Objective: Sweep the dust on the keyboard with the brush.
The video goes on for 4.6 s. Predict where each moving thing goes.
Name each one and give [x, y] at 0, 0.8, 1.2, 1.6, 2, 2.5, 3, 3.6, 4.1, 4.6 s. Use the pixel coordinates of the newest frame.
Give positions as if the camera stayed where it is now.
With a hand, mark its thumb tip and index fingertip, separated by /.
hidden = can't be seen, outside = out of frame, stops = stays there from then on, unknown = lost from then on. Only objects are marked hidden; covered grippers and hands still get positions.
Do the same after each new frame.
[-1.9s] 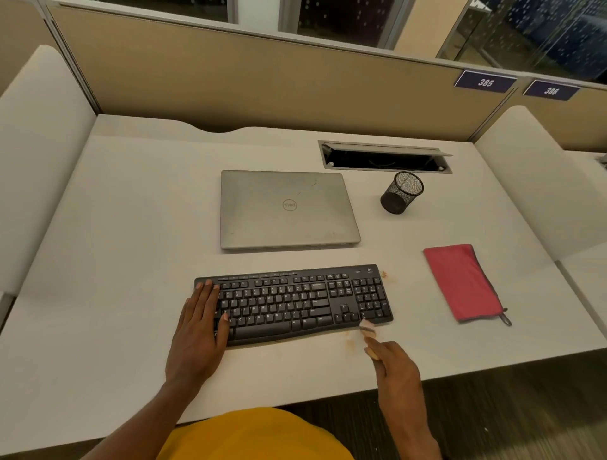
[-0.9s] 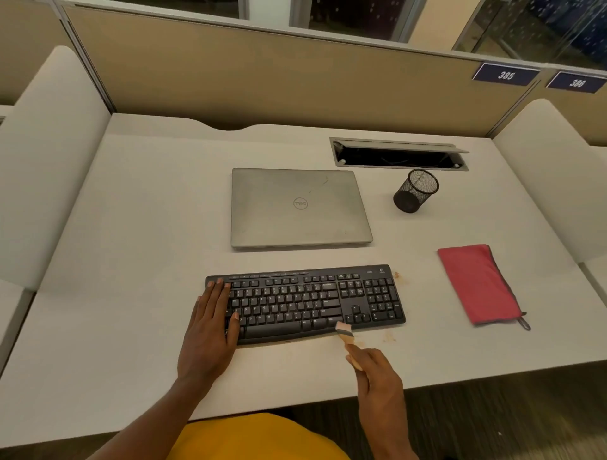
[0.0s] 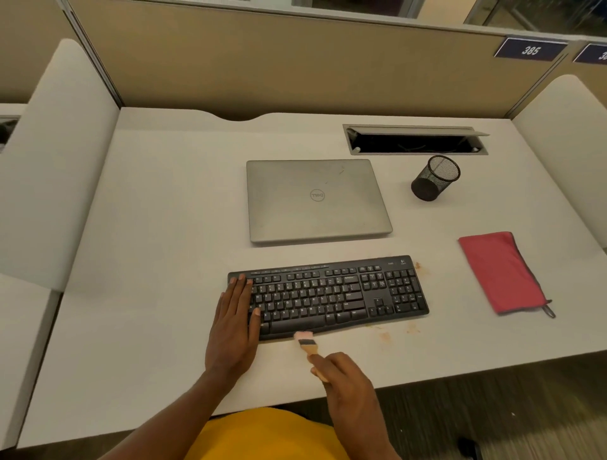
small wooden-handled brush: [311, 351] [267, 350] [247, 314] [232, 295] [231, 284] [266, 261] [326, 252] [372, 250] [394, 251] [399, 251]
left hand: [253, 307]/[245, 280] [223, 305]/[227, 281] [207, 313]/[202, 285] [214, 312]/[208, 287] [213, 311]/[208, 286] [211, 312]/[207, 286] [212, 309]/[210, 286] [237, 304]/[226, 277] stops
right hand: [318, 380]/[313, 358] [265, 383]/[255, 358] [257, 314]/[249, 305] [236, 281]/[233, 284] [237, 269]/[234, 275] [277, 253]/[269, 255] [336, 241]/[331, 249] [388, 243]/[379, 245] [403, 241]/[399, 248] [414, 242]/[406, 244]

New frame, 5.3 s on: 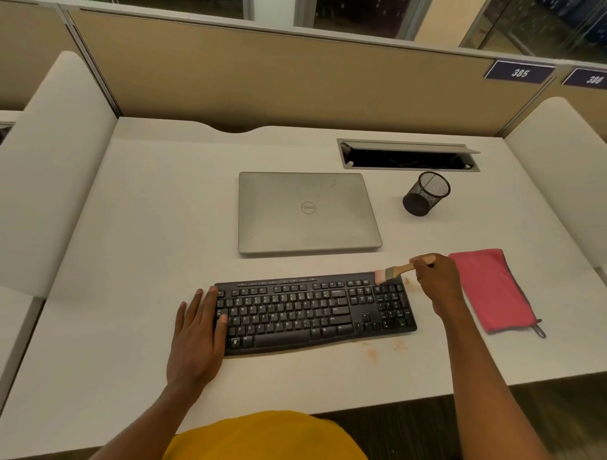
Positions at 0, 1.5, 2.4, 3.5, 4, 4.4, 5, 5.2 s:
small wooden-handled brush: [403, 269] [409, 265] [422, 316] [388, 331] [373, 309] [373, 302] [408, 338] [404, 322]
right hand: [417, 261]/[410, 263] [424, 266]/[414, 262] [429, 303]/[425, 308] [395, 329]/[385, 323] [386, 310]/[375, 308] [388, 295]/[376, 298] [412, 334]/[408, 343] [415, 326]/[405, 320]

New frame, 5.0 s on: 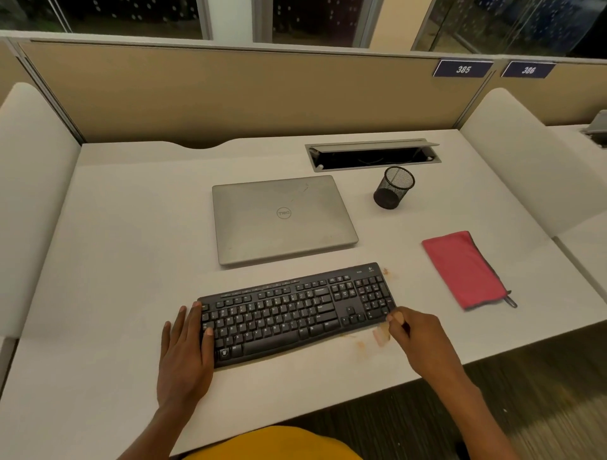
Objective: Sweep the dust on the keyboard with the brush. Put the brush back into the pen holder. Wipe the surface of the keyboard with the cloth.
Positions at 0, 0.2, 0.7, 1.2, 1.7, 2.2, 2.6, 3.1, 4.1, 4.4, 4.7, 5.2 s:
small wooden-handled brush: [390, 324] [385, 309] [373, 319] [403, 292] [413, 255] [406, 248] stops
pink cloth with gray trim: [464, 269] [464, 269] [464, 269] [464, 269] [464, 269] [464, 269] [464, 269] [465, 268] [422, 284] [389, 296] [376, 293] [333, 296]
left hand: [205, 329]/[195, 304] [205, 330]/[196, 304] [202, 329]/[194, 303] [201, 329]/[194, 305] [280, 303]/[270, 276] [355, 281]/[345, 259] [373, 281]/[363, 261] [386, 285]/[372, 262] [331, 323]/[306, 271] [321, 335]/[296, 272] [318, 336]/[294, 270] [317, 329]/[289, 265]
right hand: [393, 320]/[390, 329] [394, 312]/[385, 307] [383, 322]/[375, 314] [413, 308]/[415, 296] [421, 267]/[420, 259] [411, 264]/[414, 258] [410, 268]/[410, 261] [439, 271]/[450, 249] [422, 276]/[421, 259] [371, 286]/[376, 268] [351, 286]/[356, 269] [302, 307]/[304, 284]

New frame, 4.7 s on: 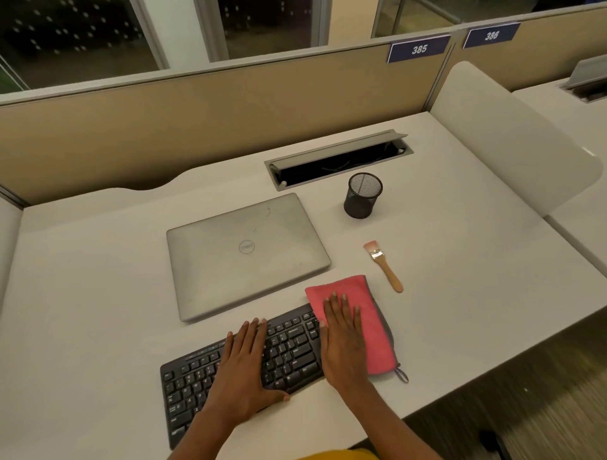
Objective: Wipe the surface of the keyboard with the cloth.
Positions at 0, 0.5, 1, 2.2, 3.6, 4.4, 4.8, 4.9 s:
pink cloth with gray trim: [353, 324] [307, 336] [328, 332] [310, 339] [231, 362] [301, 336] [254, 355] [232, 362]
left hand: [294, 388]/[258, 316] [290, 382]/[251, 314] [293, 392]/[249, 312] [293, 383]/[252, 313] [223, 423]/[172, 348] [221, 425]/[171, 346] [220, 429]/[171, 349] [214, 433]/[173, 350]
right hand: [324, 323]/[329, 299] [274, 356]/[275, 327] [311, 349]/[308, 318] [285, 355]/[283, 325] [194, 383]/[199, 363] [269, 341]/[277, 316] [216, 368]/[225, 338] [196, 379]/[204, 347]

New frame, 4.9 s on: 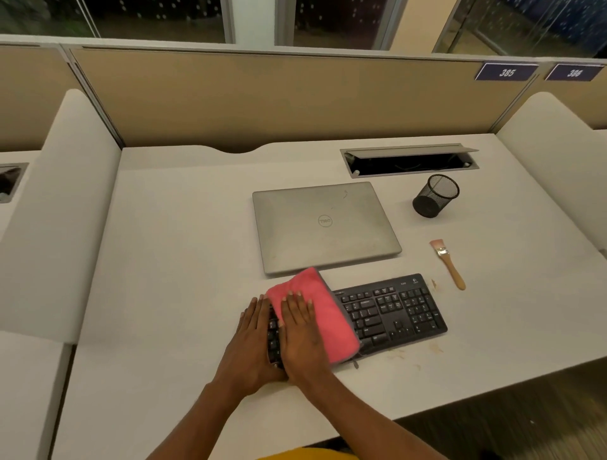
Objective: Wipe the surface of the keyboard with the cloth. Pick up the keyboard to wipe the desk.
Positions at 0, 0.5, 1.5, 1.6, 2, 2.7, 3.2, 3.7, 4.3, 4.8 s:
black keyboard: [348, 321] [348, 321] [348, 321] [348, 321] [348, 321] [348, 321] [348, 321] [339, 324] [333, 322] [298, 301]
pink cloth with gray trim: [313, 318] [285, 329] [391, 328] [407, 326] [351, 339] [292, 369] [415, 348] [561, 357] [480, 342] [463, 269]
left hand: [307, 371]/[266, 294] [275, 378]/[241, 301] [270, 389]/[237, 303] [271, 389]/[237, 302] [272, 390]/[238, 302] [274, 389]/[240, 303] [351, 365]/[330, 285] [363, 365]/[351, 286] [354, 361]/[341, 283] [326, 345]/[305, 265]
right hand: [283, 325]/[285, 300] [252, 343]/[255, 313] [378, 342]/[376, 313] [388, 332]/[390, 308] [328, 346]/[332, 319] [300, 354]/[288, 347] [447, 335]/[411, 338] [578, 348]/[570, 347] [450, 340]/[458, 316] [460, 271]/[456, 258]

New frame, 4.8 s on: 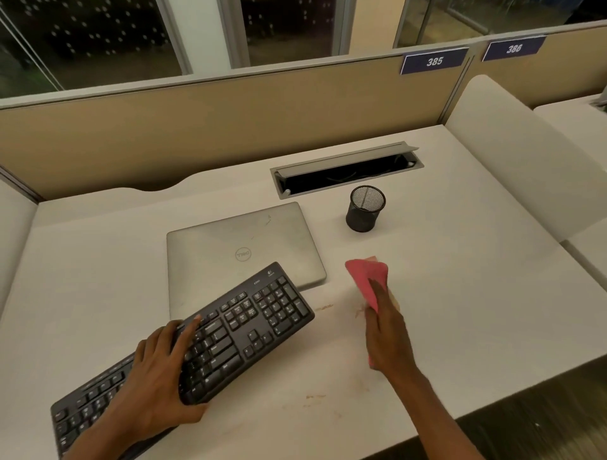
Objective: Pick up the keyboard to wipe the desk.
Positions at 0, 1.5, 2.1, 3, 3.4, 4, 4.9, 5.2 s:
black keyboard: [190, 359] [216, 347] [231, 363] [227, 348] [206, 324] [191, 276] [161, 289] [170, 299]
pink cloth with gray trim: [372, 299] [322, 394] outside [416, 406] [387, 399] [294, 364] [110, 436] [161, 450]
left hand: [211, 410]/[193, 318] [221, 404]/[224, 304] [242, 422]/[238, 320] [237, 411]/[228, 305] [210, 386]/[204, 283] [179, 331]/[192, 238] [141, 347]/[153, 255] [156, 359]/[168, 263]
right hand: [364, 303]/[368, 284] [317, 420]/[295, 397] outside [416, 390]/[399, 381] [365, 404]/[370, 363] [269, 352]/[287, 324] outside/[69, 436] outside/[118, 458]

